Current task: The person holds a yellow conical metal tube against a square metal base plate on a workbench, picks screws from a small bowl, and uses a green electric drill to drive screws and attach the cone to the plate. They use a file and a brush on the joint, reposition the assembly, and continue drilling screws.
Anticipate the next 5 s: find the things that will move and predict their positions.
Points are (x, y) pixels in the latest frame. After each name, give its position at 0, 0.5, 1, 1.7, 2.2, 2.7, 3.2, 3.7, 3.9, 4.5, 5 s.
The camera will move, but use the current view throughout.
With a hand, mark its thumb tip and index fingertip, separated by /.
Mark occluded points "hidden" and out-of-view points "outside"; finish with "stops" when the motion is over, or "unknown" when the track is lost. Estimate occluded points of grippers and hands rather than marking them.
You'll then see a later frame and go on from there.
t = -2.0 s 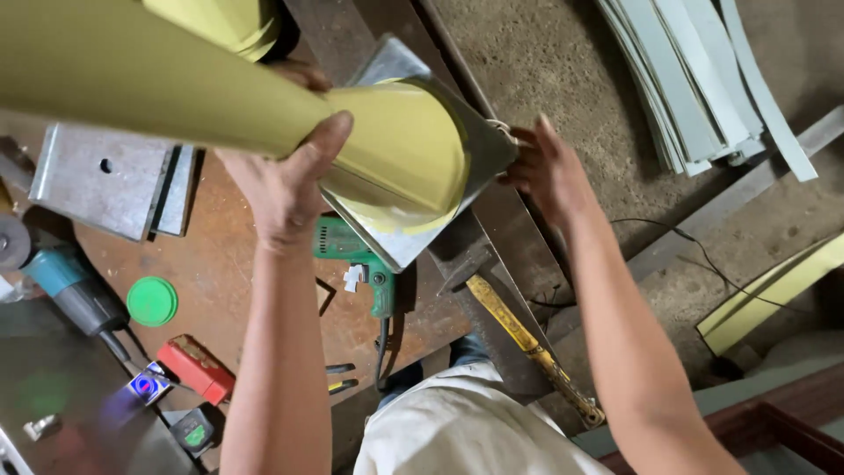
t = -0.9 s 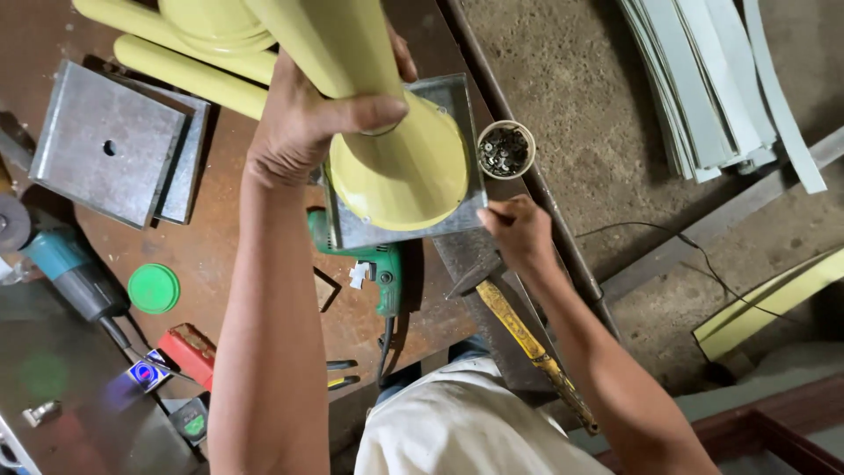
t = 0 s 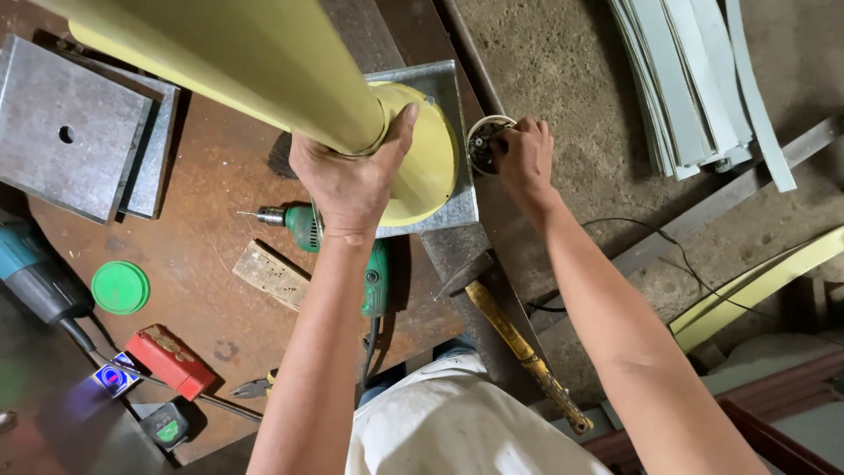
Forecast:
yellow conical tube with square metal base plate: (382, 139) (358, 126) (329, 122) (307, 139) (319, 145) (340, 131) (391, 108) (397, 120) (379, 124) (376, 132) (377, 133)
left hand: (409, 115)/(361, 103) (333, 66)/(300, 56) (195, 58)/(203, 46) (215, 81)/(255, 76) (224, 79)/(262, 80) (267, 67)/(230, 59) (415, 97)/(372, 50) (415, 101)/(366, 44) (405, 104)/(366, 68) (407, 101)/(359, 53) (403, 98)/(355, 53)
right hand: (497, 147)/(498, 141) (492, 159)/(496, 147) (476, 195)/(467, 185) (422, 210)/(427, 188) (447, 209)/(449, 194) (489, 164)/(478, 171) (466, 180)/(464, 178) (465, 182)/(460, 190) (466, 183)/(473, 187) (509, 151)/(501, 142) (484, 164)/(470, 170)

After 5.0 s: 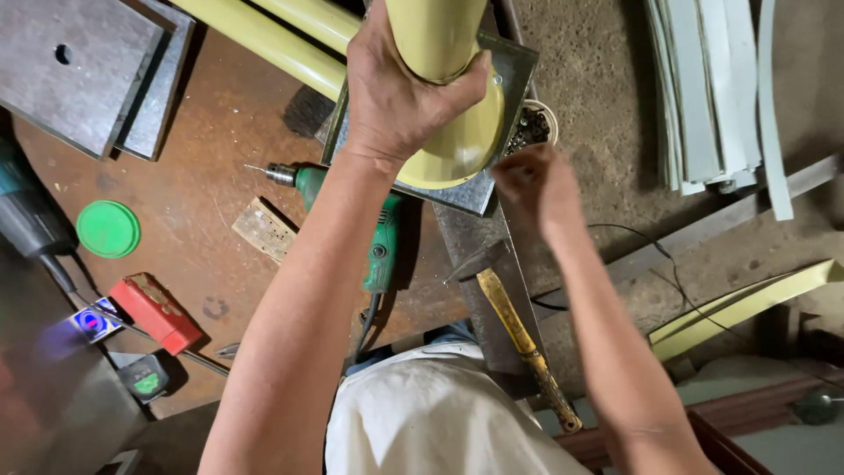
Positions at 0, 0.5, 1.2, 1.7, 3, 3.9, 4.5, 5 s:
yellow conical tube with square metal base plate: (442, 99) (438, 102) (441, 96) (445, 108) (436, 107) (432, 110) (429, 102) (425, 100)
hammer with yellow handle: (514, 323) (514, 323) (514, 323) (514, 323) (514, 323) (514, 323) (529, 276) (500, 231)
left hand: (480, 64)/(440, 3) (482, 68)/(431, 0) (488, 67)/outside (488, 68)/(441, 8) (484, 70)/(431, 9) (483, 73)/(428, 14) (484, 68)/(432, 13) (489, 78)/(427, 3)
right hand: (524, 158)/(509, 161) (471, 186)/(478, 178) (541, 213)/(545, 206) (536, 152)/(534, 141) (489, 325)/(522, 292) (472, 200)/(484, 183) (531, 292)/(542, 285) (506, 251)/(516, 244)

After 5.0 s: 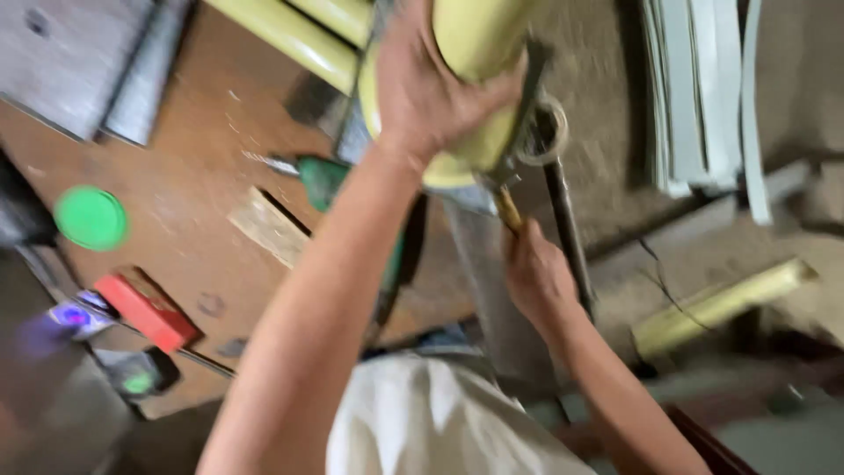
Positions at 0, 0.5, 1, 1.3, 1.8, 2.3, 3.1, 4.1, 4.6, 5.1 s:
yellow conical tube with square metal base plate: (464, 86) (470, 79) (482, 81) (478, 82) (480, 97) (477, 93) (474, 94) (482, 96) (486, 87) (476, 88)
hammer with yellow handle: (514, 224) (517, 221) (520, 225) (523, 294) (530, 316) (530, 316) (527, 313) (548, 262) (567, 263) (555, 255)
left hand: (532, 67)/outside (530, 37)/outside (532, 45)/outside (533, 41)/outside (536, 40)/outside (535, 30)/(482, 2) (537, 36)/outside (544, 45)/outside (542, 49)/outside (536, 39)/outside
right hand: (517, 245)/(528, 238) (512, 229)/(527, 239) (511, 236)/(529, 246) (516, 299)/(533, 300) (484, 199)/(502, 182) (482, 190)/(492, 179) (506, 332)/(545, 307) (541, 271)/(547, 276) (551, 271)/(552, 269) (557, 269)/(556, 276)

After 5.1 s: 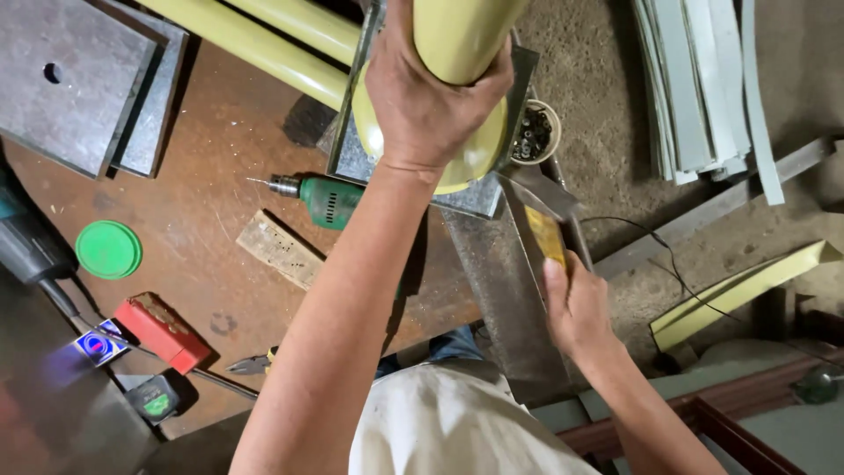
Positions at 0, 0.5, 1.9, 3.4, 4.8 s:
yellow conical tube with square metal base plate: (451, 92) (464, 92) (446, 92) (339, 158) (186, 324)
hammer with yellow handle: (550, 248) (546, 260) (517, 234) hidden (514, 344)
green electric drill: (338, 203) (338, 203) (338, 203) hidden (386, 220)
left hand: (505, 40)/outside (518, 52)/outside (501, 53)/outside (330, 107)/(291, 96) (214, 303)/(165, 296)
right hand: (554, 262)/(554, 269) (530, 254)/(540, 252) (524, 258)/(533, 261) (438, 225)/(435, 203) (396, 246)/(414, 233)

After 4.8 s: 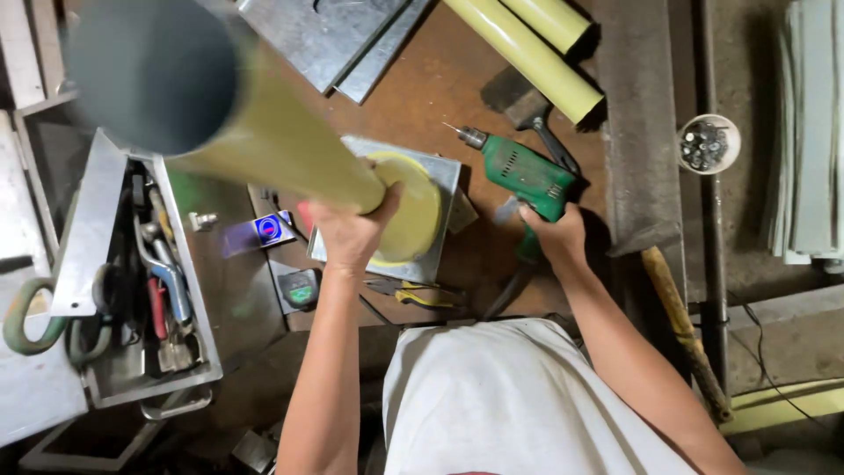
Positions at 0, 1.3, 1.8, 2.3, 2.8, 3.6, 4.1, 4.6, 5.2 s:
yellow conical tube with square metal base plate: (369, 191) (381, 164) (388, 181) (324, 218) (287, 265) (311, 294) (286, 244) (254, 212) (251, 225)
green electric drill: (530, 178) (550, 209) (545, 203) (545, 205) (525, 194) (518, 201) stops
left hand: (393, 184)/(364, 163) (417, 163)/(381, 140) (419, 192)/(394, 156) (294, 205)/(269, 183) (180, 301)/(198, 265) (246, 360)/(215, 304) (185, 256)/(224, 223) (128, 246)/(166, 202) (124, 246)/(166, 199)
right hand: (523, 209)/(542, 205) (559, 238)/(602, 186) (559, 237)/(583, 187) (549, 225)/(558, 199) (545, 205)/(557, 198) (461, 182)/(450, 185) (389, 207)/(382, 151) (392, 199)/(395, 146) (401, 224)/(384, 182)

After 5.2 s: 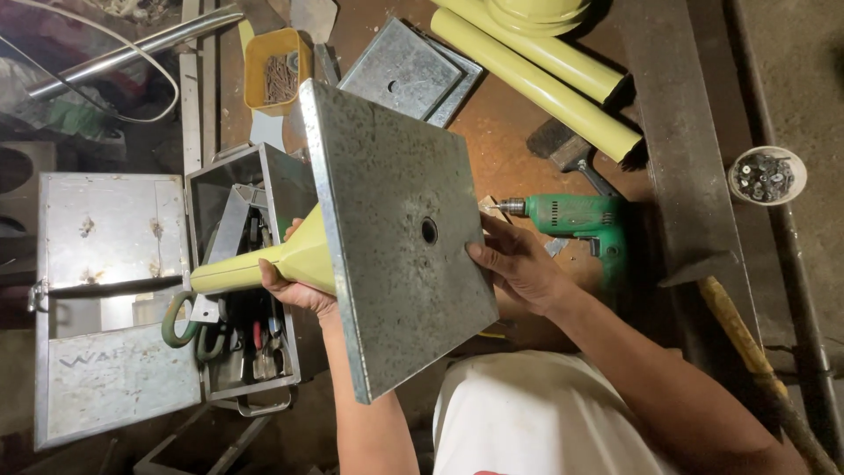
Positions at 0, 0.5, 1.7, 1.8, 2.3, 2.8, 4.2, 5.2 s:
yellow conical tube with square metal base plate: (350, 248) (357, 250) (360, 249) (358, 259) (345, 264) (323, 249) (352, 235) (383, 109)
left hand: (258, 262)/(290, 228) (265, 266)/(287, 235) (259, 273)/(283, 238) (258, 279)/(278, 252) (247, 275)/(262, 250) (236, 265)/(266, 222) (237, 215)/(285, 191) (342, 145)/(337, 130)
right hand: (472, 247)/(458, 215) (462, 258)/(461, 213) (459, 265)/(458, 206) (452, 277)/(458, 202) (439, 290)/(452, 197) (419, 290)/(425, 227) (443, 251)/(473, 153) (439, 108)/(451, 73)

